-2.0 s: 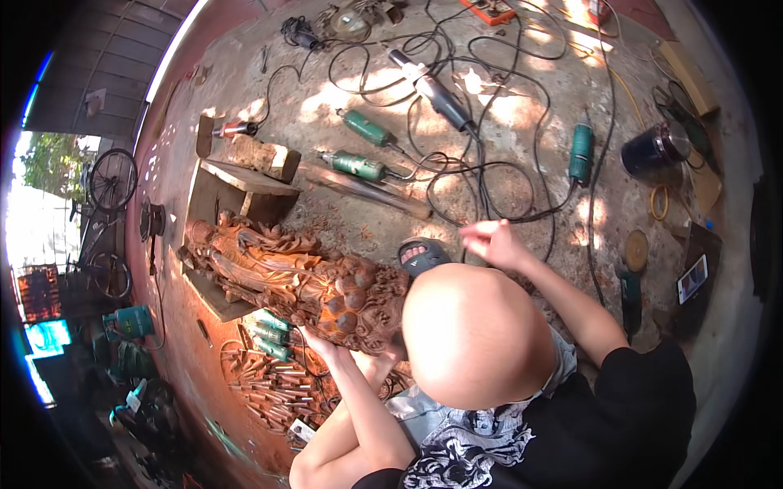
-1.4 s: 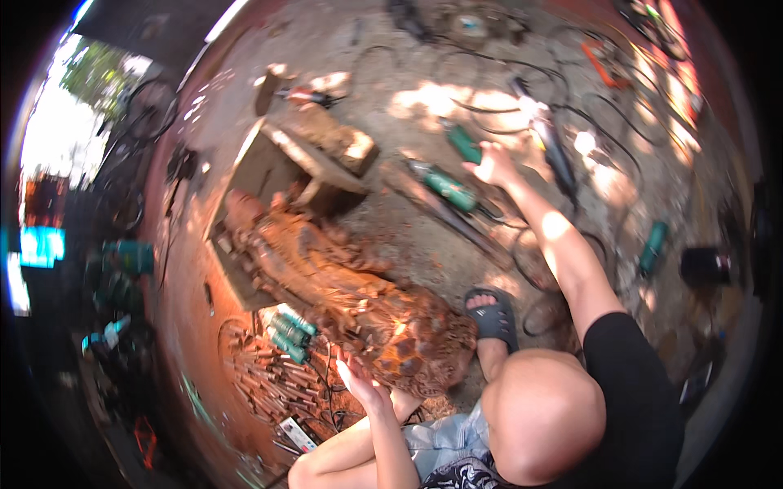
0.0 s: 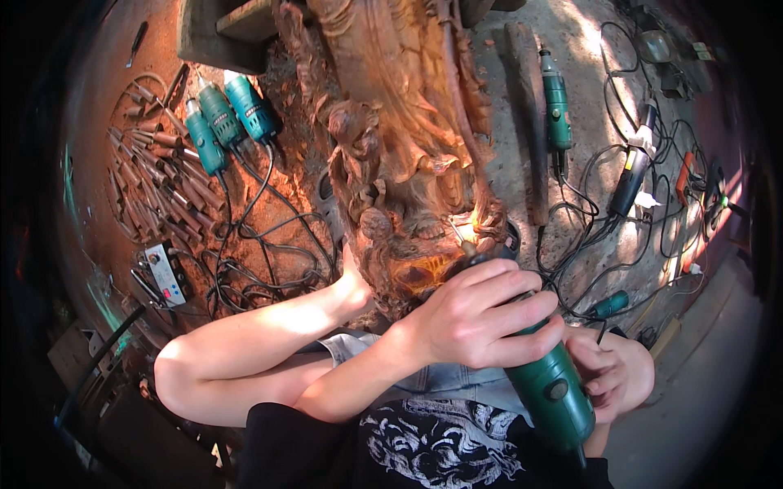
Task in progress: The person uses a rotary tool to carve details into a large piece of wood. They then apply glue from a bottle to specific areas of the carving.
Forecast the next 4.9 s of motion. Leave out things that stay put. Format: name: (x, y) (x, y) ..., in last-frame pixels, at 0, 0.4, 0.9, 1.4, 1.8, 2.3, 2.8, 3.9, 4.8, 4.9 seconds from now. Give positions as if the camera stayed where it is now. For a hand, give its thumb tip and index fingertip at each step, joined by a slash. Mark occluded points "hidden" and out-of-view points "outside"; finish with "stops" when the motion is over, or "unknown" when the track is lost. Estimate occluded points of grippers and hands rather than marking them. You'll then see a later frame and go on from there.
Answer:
green rotary tool: (536, 355) (526, 318) (522, 303) (523, 303) (528, 308) (527, 306) (527, 307) (545, 370) (538, 435) (546, 434)
left hand: (537, 328)/(553, 320) (524, 299)/(543, 280) (527, 278)/(533, 262) (528, 279)/(534, 261) (525, 277)/(528, 265) (524, 278)/(527, 264) (527, 275)/(529, 265) (509, 308)/(531, 302) (498, 329)/(526, 326) (496, 327)/(523, 323)
right hand: (558, 433)/(575, 391) (528, 408)/(572, 367) (526, 400)/(584, 342) (524, 403)/(577, 338) (524, 417)/(583, 345) (529, 422)/(582, 348) (528, 410)/(583, 353) outside unknown

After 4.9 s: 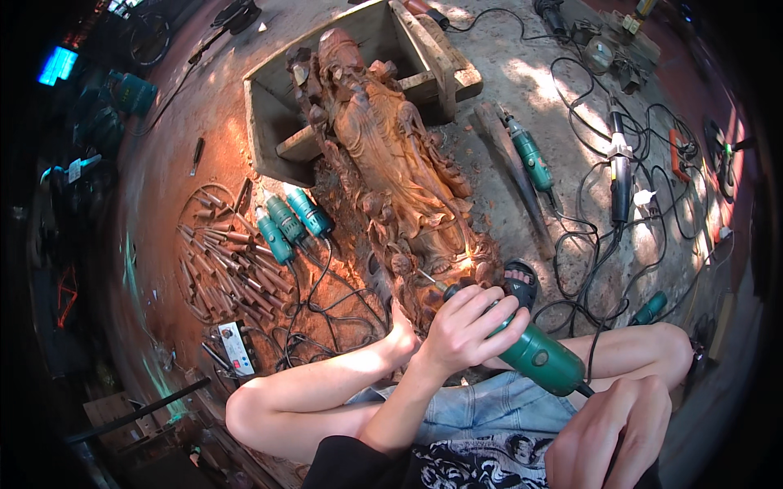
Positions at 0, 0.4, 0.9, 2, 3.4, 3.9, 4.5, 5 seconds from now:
green rotary tool: (521, 344) (526, 346) (548, 328) (534, 300) (566, 311) (593, 150) (560, 137) (569, 143)
left hand: (506, 325)/(522, 311) (501, 314)/(517, 312) (533, 310)/(543, 292) (519, 277)/(515, 255) (548, 302)/(557, 276) (541, 290)/(559, 275) (500, 321)/(512, 313) (497, 307)/(508, 300)
right hand: outside (607, 386)/(611, 366) (552, 393)/(566, 341) (550, 370)/(569, 310) (627, 376)/(603, 320) (580, 176)/(588, 153) (546, 153)/(563, 144) (504, 160)/(510, 166)

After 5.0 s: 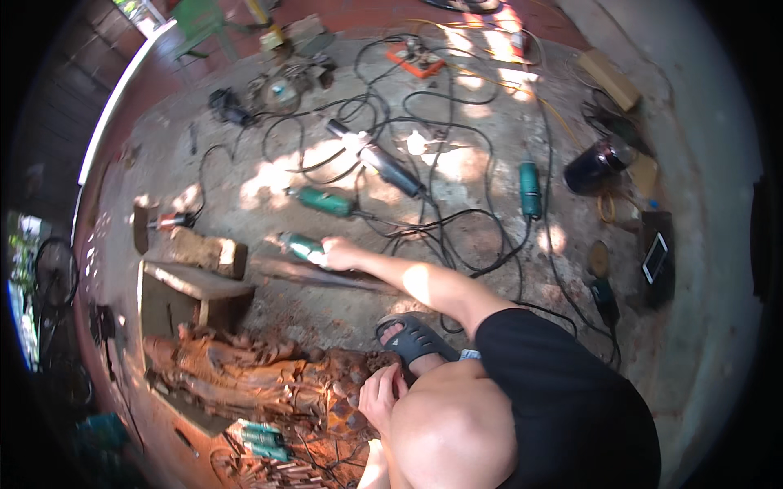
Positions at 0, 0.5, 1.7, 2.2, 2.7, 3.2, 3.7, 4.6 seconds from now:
teal rotary tool: (310, 251) (369, 380) (381, 405) (368, 397) (378, 390) (377, 390) (375, 390) (370, 385)
left hand: (396, 373)/(395, 365) (368, 358)/(358, 331) (363, 392)/(346, 390) (352, 389)/(332, 386) (342, 387)/(330, 390) (345, 385)/(331, 389) (346, 386)/(329, 388) (334, 383)/(332, 385)
right hand: (311, 260)/(324, 251) (439, 362)/(377, 321) (491, 430)/(413, 402) (434, 419)/(375, 410) (455, 418)/(398, 403) (453, 428)/(394, 407) (448, 436)/(391, 407) (404, 409)/(388, 405)

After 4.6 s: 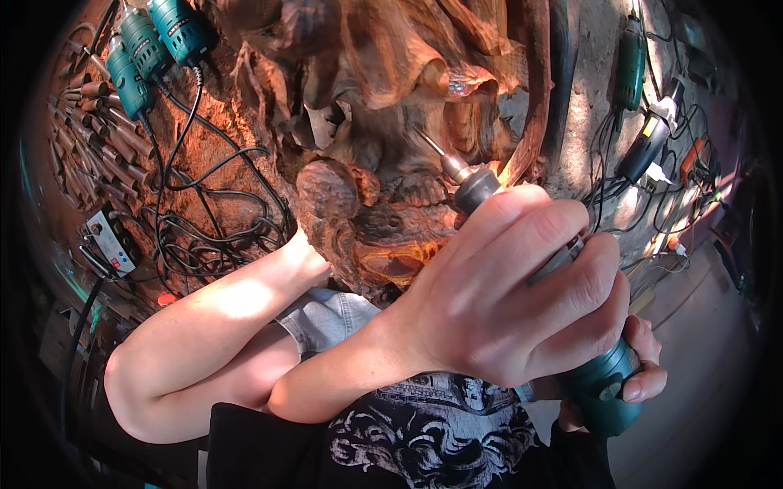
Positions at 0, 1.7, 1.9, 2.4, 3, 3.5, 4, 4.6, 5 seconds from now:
teal rotary tool: (571, 318) (574, 324) (578, 330) (579, 324) (582, 329) (585, 334) (588, 339) (654, 306) (614, 272)
left hand: (616, 308)/(587, 280) (617, 310)/(590, 280) (616, 314)/(590, 283) (621, 308)/(592, 273) (621, 316)/(594, 283) (624, 319)/(598, 287) (616, 320)/(596, 291) (669, 299)/(665, 259) (630, 249)/(642, 216)
right hand: (559, 387)/(601, 404) (534, 447)/(623, 403) (536, 448)/(625, 404) (536, 446)/(626, 400) (530, 454)/(622, 400) (527, 453)/(623, 402) (531, 461)/(625, 411) (695, 325)/(704, 265) (617, 334)/(674, 266)

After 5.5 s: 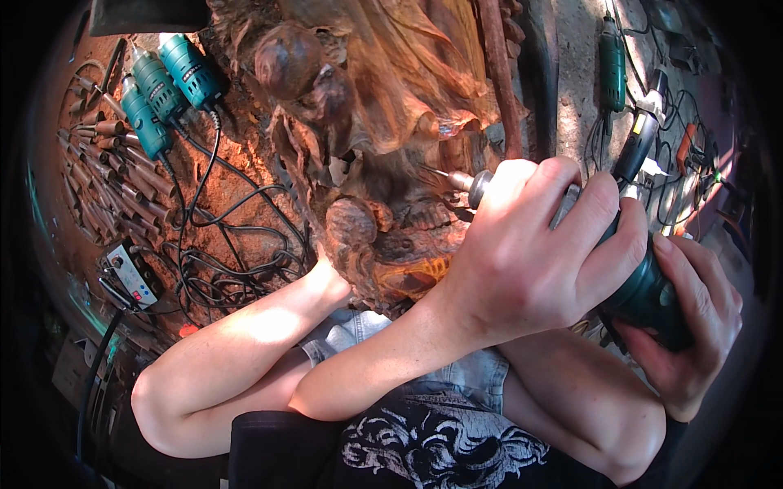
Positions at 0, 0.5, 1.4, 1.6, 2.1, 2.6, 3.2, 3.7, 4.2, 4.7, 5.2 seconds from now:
right hand: (621, 324)/(657, 242) (630, 321)/(658, 230) (635, 337)/(665, 239) (638, 335)/(664, 233) (643, 340)/(668, 237) (641, 342)/(669, 239) (634, 333)/(667, 234) (638, 333)/(665, 233) (637, 337)/(666, 235) (634, 329)/(663, 232) (633, 343)/(663, 228)

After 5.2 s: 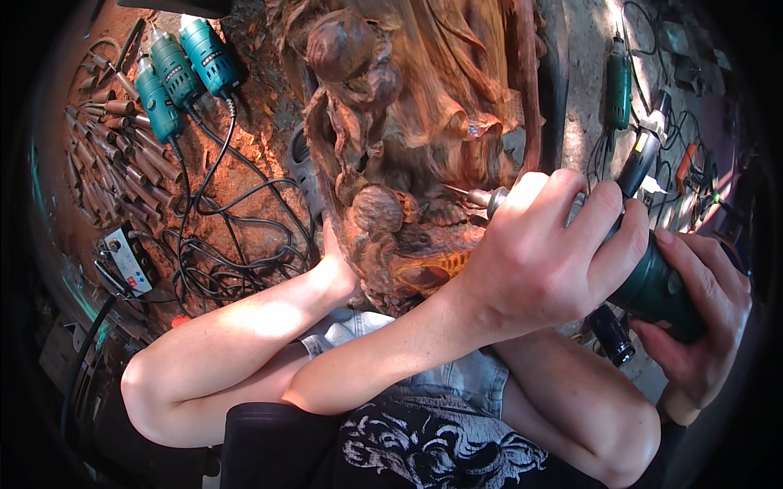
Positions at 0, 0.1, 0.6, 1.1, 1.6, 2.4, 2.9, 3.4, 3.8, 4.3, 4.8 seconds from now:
teal rotary tool: (617, 264) (615, 262) (632, 345) (517, 358) (517, 346) (521, 348) (530, 345) (536, 353) (534, 347) (540, 349) (544, 359)
left hand: (607, 235)/(619, 209) (606, 231)/(618, 203) (638, 322)/(654, 295) (534, 323)/(561, 313) (530, 301)/(551, 297) (531, 313)/(554, 299) (535, 308)/(558, 297) (546, 315)/(563, 309) (545, 304)/(565, 296) (551, 302)/(566, 296) (558, 312)/(571, 298)
right hand: (633, 344)/(663, 235) (632, 340)/(662, 230) (619, 413)/(658, 329) (539, 415)/(580, 354) (541, 401)/(584, 349) (507, 409)/(544, 376) (561, 375)/(523, 334) (579, 360)/(534, 325) (566, 380)/(527, 308) (576, 381)/(527, 313) (578, 387)/(540, 329)

